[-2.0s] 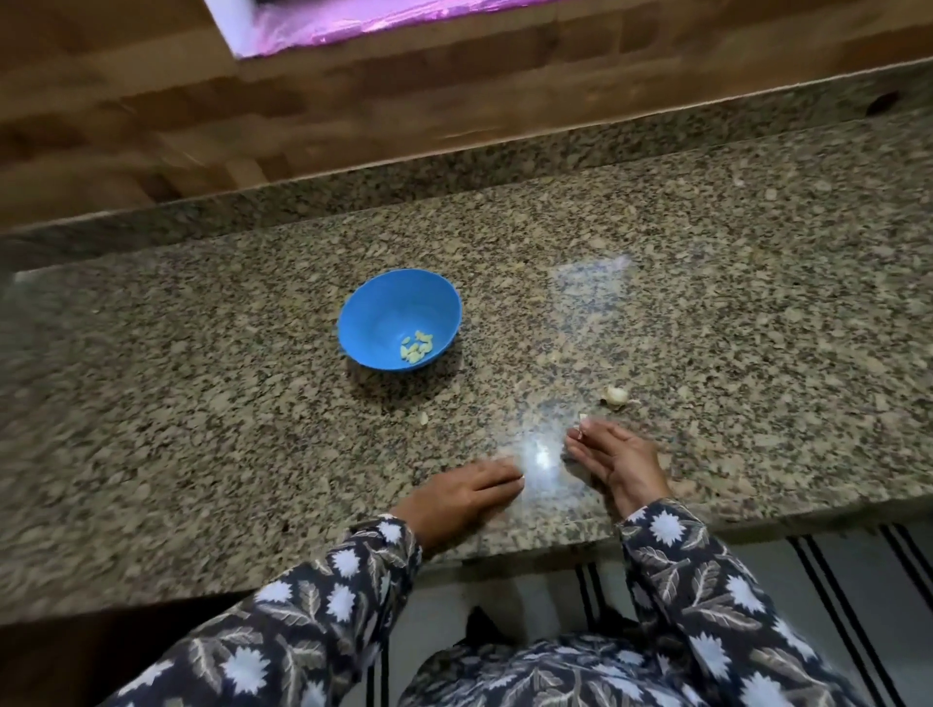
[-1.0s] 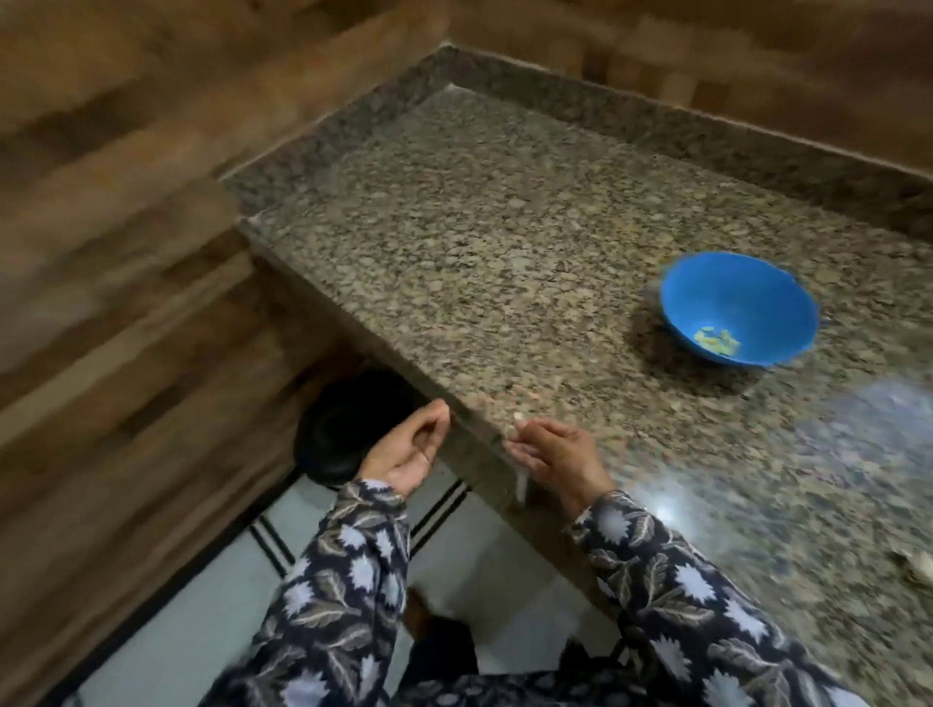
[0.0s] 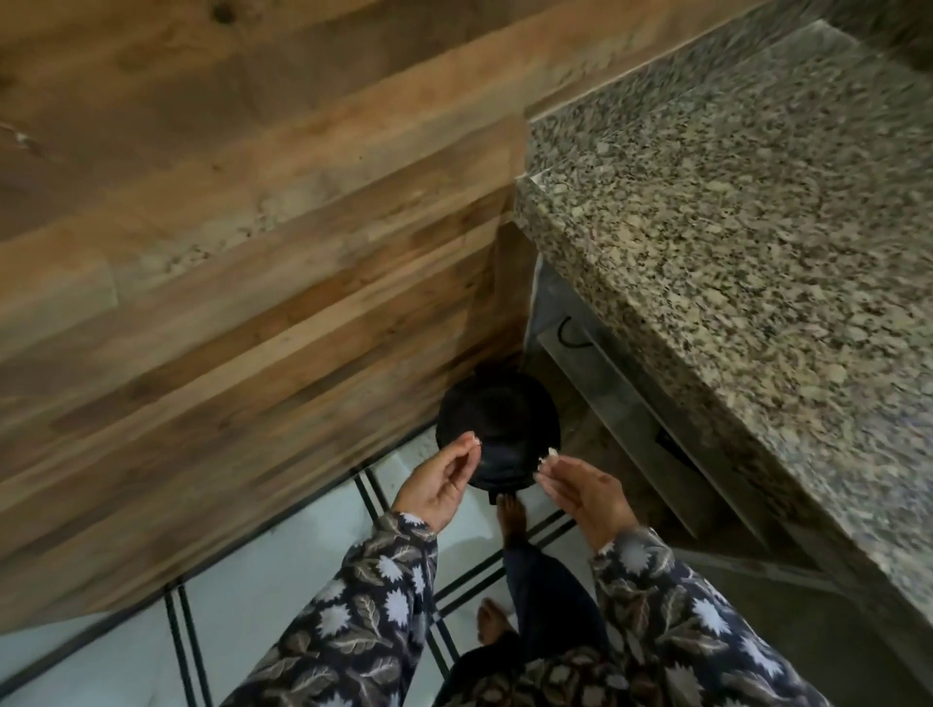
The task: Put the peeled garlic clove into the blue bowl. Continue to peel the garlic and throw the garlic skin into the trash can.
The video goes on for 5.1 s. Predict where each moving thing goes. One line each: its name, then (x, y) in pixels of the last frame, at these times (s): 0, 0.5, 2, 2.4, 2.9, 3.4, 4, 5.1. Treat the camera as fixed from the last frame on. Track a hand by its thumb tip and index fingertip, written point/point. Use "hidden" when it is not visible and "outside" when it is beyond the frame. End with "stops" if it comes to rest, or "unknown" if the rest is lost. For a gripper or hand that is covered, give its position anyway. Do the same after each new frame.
bits of garlic skin: (548, 458) (506, 437) hidden hidden hidden hidden hidden hidden
left hand: (472, 447)/(474, 439) (476, 442)/(475, 437) outside outside outside outside outside outside
right hand: (551, 463)/(541, 459) (504, 433)/(507, 435) outside outside outside outside outside outside

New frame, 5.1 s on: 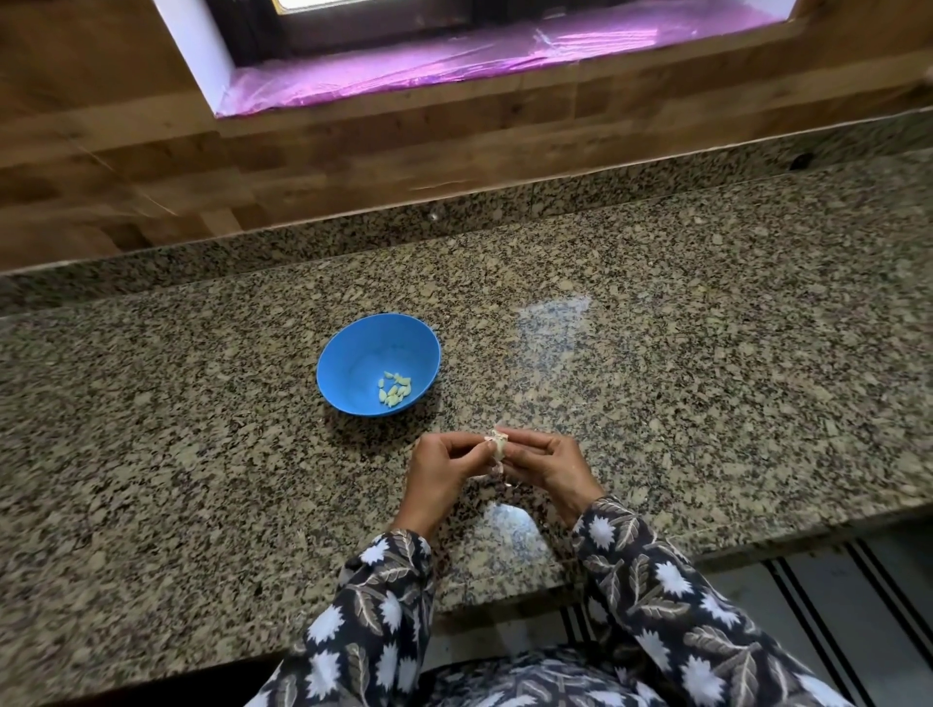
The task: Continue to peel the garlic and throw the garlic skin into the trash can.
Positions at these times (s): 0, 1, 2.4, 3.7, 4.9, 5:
garlic bulb: (497, 443) (502, 447) (518, 441) (546, 438) stops
small garlic clove: hidden hidden (485, 438) (489, 458) stops
left hand: (494, 446)/(500, 440) (490, 438)/(497, 438) (484, 436)/(495, 439) (483, 449)/(498, 462) (491, 455)/(467, 441) (488, 455)/(469, 442)
right hand: (501, 450)/(495, 432) (503, 452)/(497, 435) (521, 445)/(515, 433) (495, 463)/(489, 454) (501, 462)/(490, 463) (501, 462)/(490, 463)

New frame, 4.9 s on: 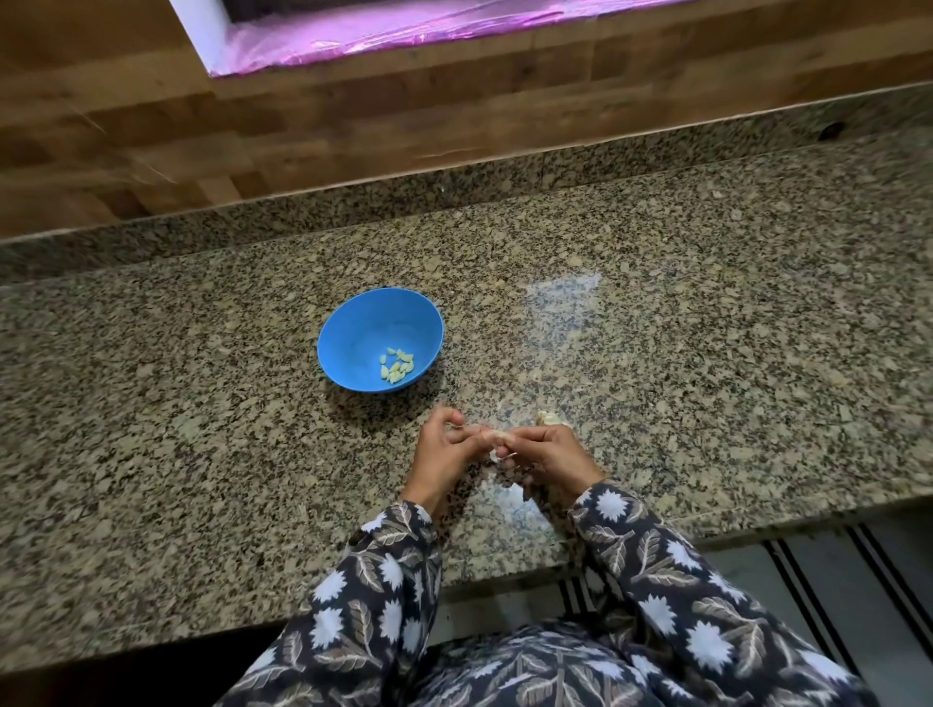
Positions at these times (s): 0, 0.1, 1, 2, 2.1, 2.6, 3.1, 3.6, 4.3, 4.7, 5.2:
small garlic clove: (496, 436) (496, 436) (492, 438) (478, 437) (482, 441) (500, 444) (428, 440) hidden hidden hidden hidden
bits of garlic skin: hidden hidden (495, 454) (503, 441) (503, 441) (507, 450) (520, 438) (548, 408) (572, 421) (515, 443) (442, 470)
left hand: (493, 434)/(469, 419) (489, 434)/(471, 420) (488, 435)/(467, 428) (481, 440)/(478, 428) (484, 442)/(484, 430) (497, 442)/(493, 416) (425, 442)/(423, 431) (512, 416)/(500, 379) (546, 471)/(548, 432) (457, 531)/(479, 509) (390, 516)/(396, 504)
right hand: (503, 441)/(492, 442) (502, 441)/(492, 442) (497, 442)/(497, 441) (503, 438)/(503, 441) (505, 438)/(505, 441) (504, 443)/(501, 444) (518, 437)/(521, 430) (548, 429)/(544, 402) (570, 433)/(572, 401) (519, 453)/(517, 428) (446, 475)/(438, 456)

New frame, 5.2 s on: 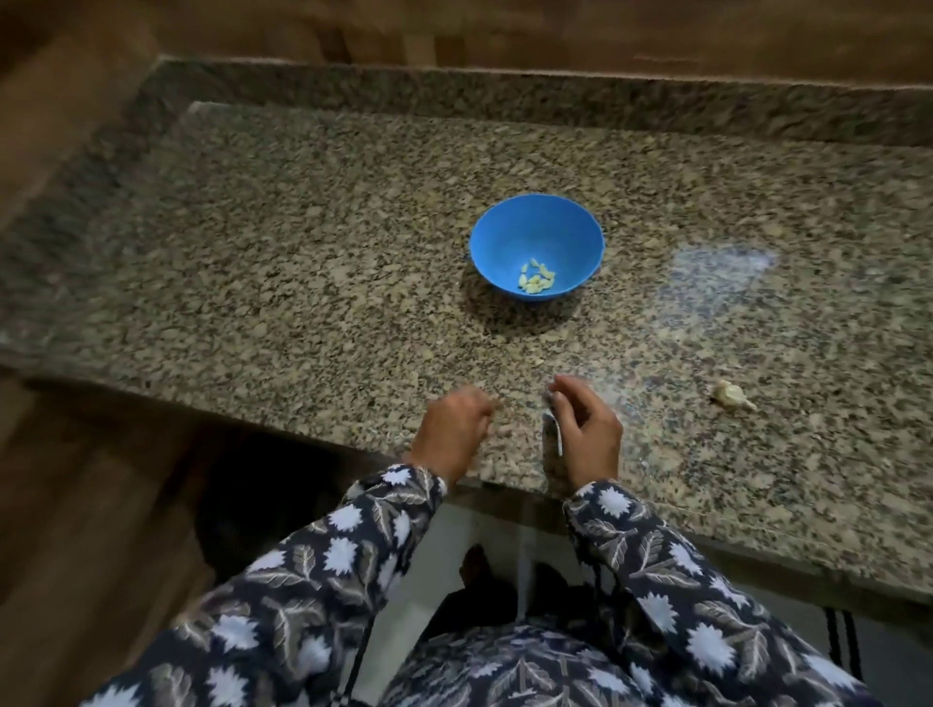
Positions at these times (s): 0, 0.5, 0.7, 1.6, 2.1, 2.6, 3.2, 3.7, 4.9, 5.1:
garlic bulb: (730, 395) hidden hidden hidden hidden hidden hidden hidden (700, 360) (645, 349)
bits of garlic skin: (551, 391) (262, 481) (162, 542) (241, 522) (240, 512) hidden hidden hidden hidden hidden
left hand: (488, 412)/(497, 404) (225, 501)/(229, 488) (127, 569)/(129, 553) (212, 540)/(225, 532) (231, 527)/(228, 520) (210, 529)/(207, 531) (164, 530)/(164, 517) (222, 411)/(225, 400) (537, 246)/(535, 237) (633, 323)/(629, 307)
right hand: (555, 396)/(551, 377) (271, 480)/(257, 481) (174, 536)/(163, 539) (239, 515)/(243, 521) (241, 502)/(244, 509) (228, 511)/(229, 519) (201, 505)/(199, 512) (265, 407)/(253, 404) (689, 359)/(696, 342) (648, 343)/(651, 335)

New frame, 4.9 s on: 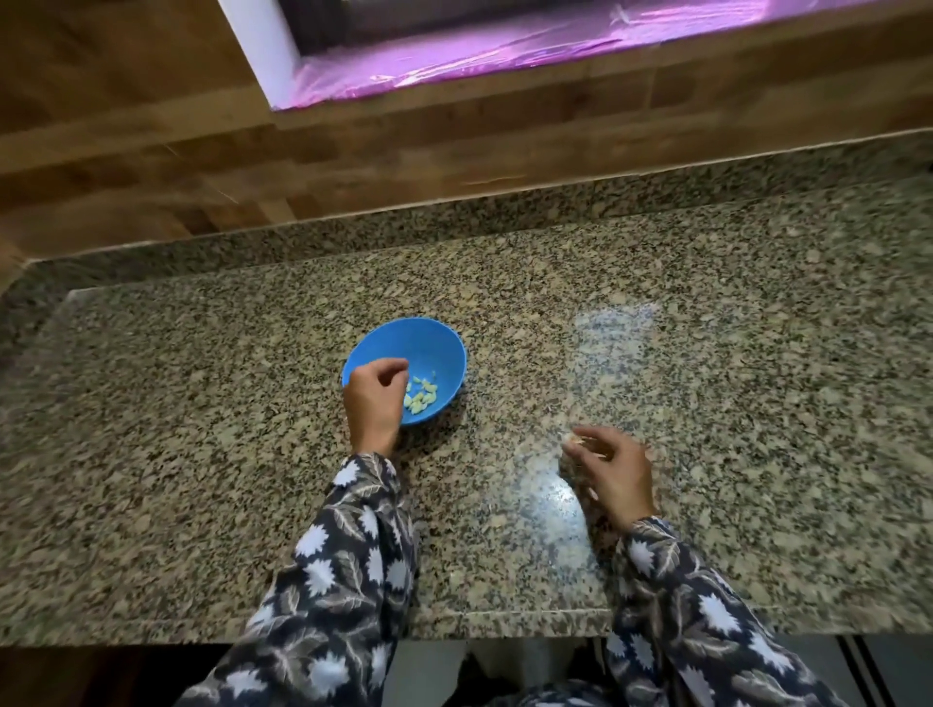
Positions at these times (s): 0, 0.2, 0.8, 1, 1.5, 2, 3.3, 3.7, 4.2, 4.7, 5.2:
garlic bulb: (577, 445) (520, 450) (497, 446) (499, 447) (500, 446) (498, 444) (500, 441) (508, 450) (508, 449) (512, 450) (583, 452)
left hand: (403, 373)/(401, 363) (501, 431)/(497, 413) (498, 448)/(497, 430) (500, 449)/(500, 434) (504, 449)/(501, 433) (501, 453)/(498, 435) (508, 449)/(503, 429) (503, 451)/(510, 441) (505, 445)/(516, 446) (506, 436)/(519, 444) (487, 457)/(489, 457)
right hand: (566, 447)/(570, 427) (523, 444)/(523, 435) (506, 443)/(501, 430) (506, 448)/(503, 430) (504, 446)/(499, 435) (502, 449)/(491, 433) (514, 433)/(502, 431) (515, 446)/(505, 430) (512, 446)/(501, 439) (518, 443)/(505, 438) (583, 449)/(586, 432)

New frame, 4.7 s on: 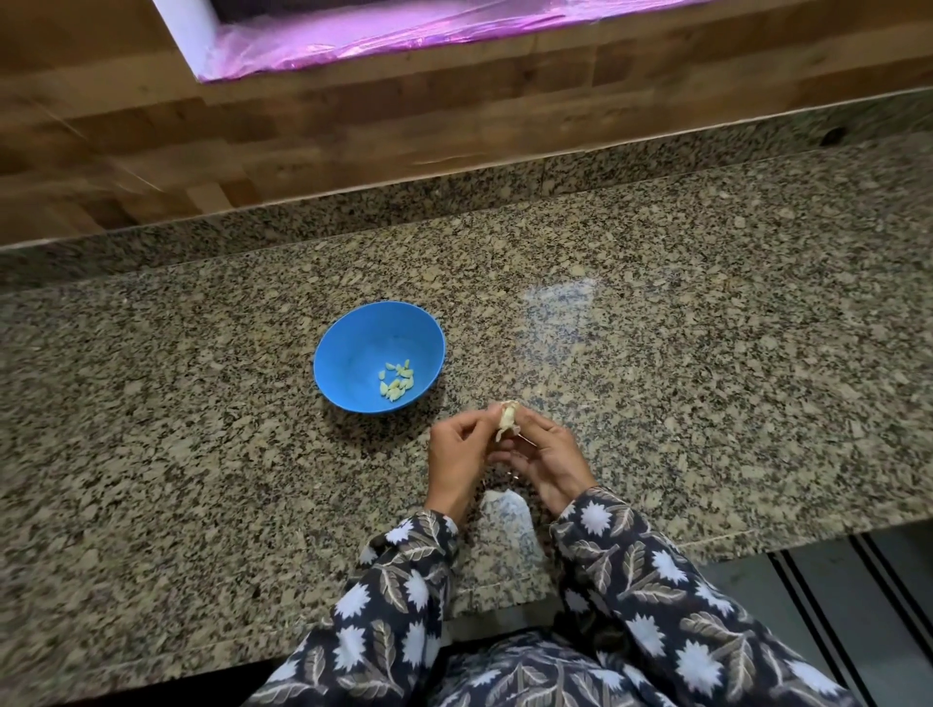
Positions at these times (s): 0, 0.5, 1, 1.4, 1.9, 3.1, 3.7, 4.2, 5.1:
garlic bulb: (507, 420) (569, 416) (576, 424) stops
small garlic clove: hidden (478, 435) (486, 445) (492, 451) (485, 450) (489, 449) (498, 458) (477, 456) (406, 450)
left hand: (497, 408)/(510, 415) (475, 434)/(476, 434) (484, 443)/(480, 446) (488, 451)/(492, 446) (481, 437)/(486, 439) (484, 440)/(484, 439) (497, 460)/(493, 431) (478, 458)/(471, 436) (406, 455)/(377, 425)
right hand: (510, 413)/(496, 410) (568, 414)/(567, 398) (511, 454)/(507, 427) (495, 455)/(485, 445) (486, 453)/(475, 457) (494, 450)/(486, 456) (502, 452)/(496, 461) (504, 461)/(495, 463) (502, 456)/(495, 454)

